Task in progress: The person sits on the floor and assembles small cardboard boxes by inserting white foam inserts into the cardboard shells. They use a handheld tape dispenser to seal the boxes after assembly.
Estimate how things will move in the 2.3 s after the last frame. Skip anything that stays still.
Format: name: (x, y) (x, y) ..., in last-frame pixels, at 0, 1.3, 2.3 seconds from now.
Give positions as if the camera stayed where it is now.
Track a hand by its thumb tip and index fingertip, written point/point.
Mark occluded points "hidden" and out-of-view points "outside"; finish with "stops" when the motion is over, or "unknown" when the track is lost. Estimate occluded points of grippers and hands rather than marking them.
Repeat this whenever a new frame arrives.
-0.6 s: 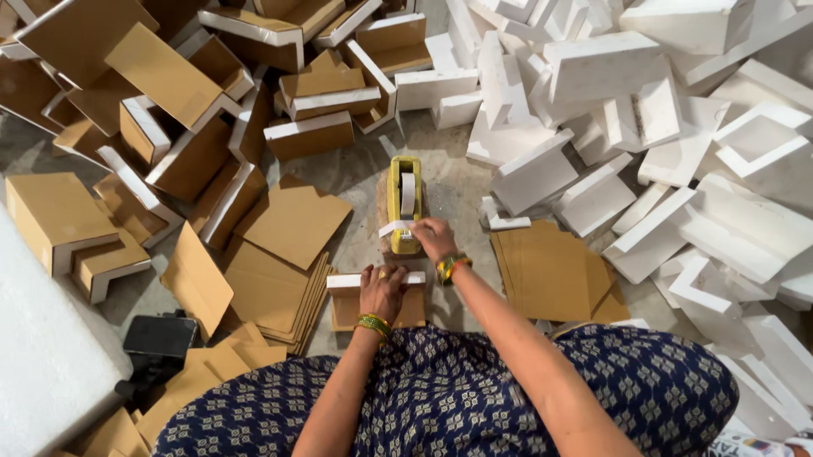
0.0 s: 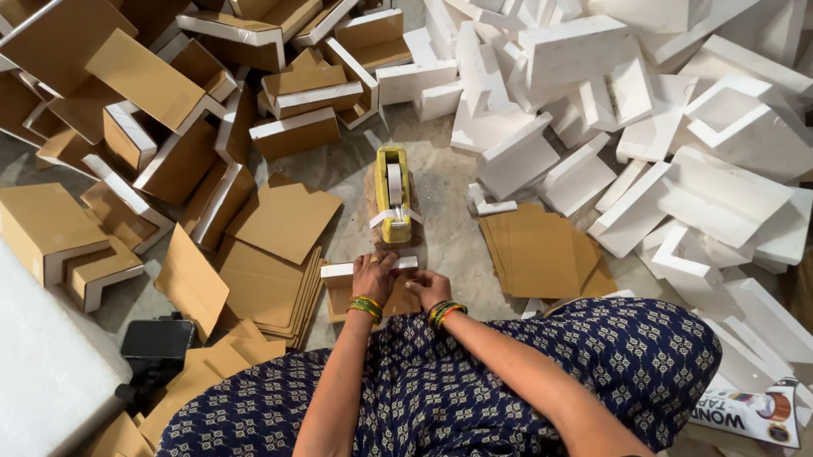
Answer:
cardboard shell with white foam insert: (370, 288) (371, 287) (368, 308)
left hand: (398, 270)/(396, 255) (404, 271)/(394, 258) (406, 296)/(396, 264)
right hand: (407, 283)/(411, 277) (415, 298)/(414, 294) (422, 266)/(411, 277)

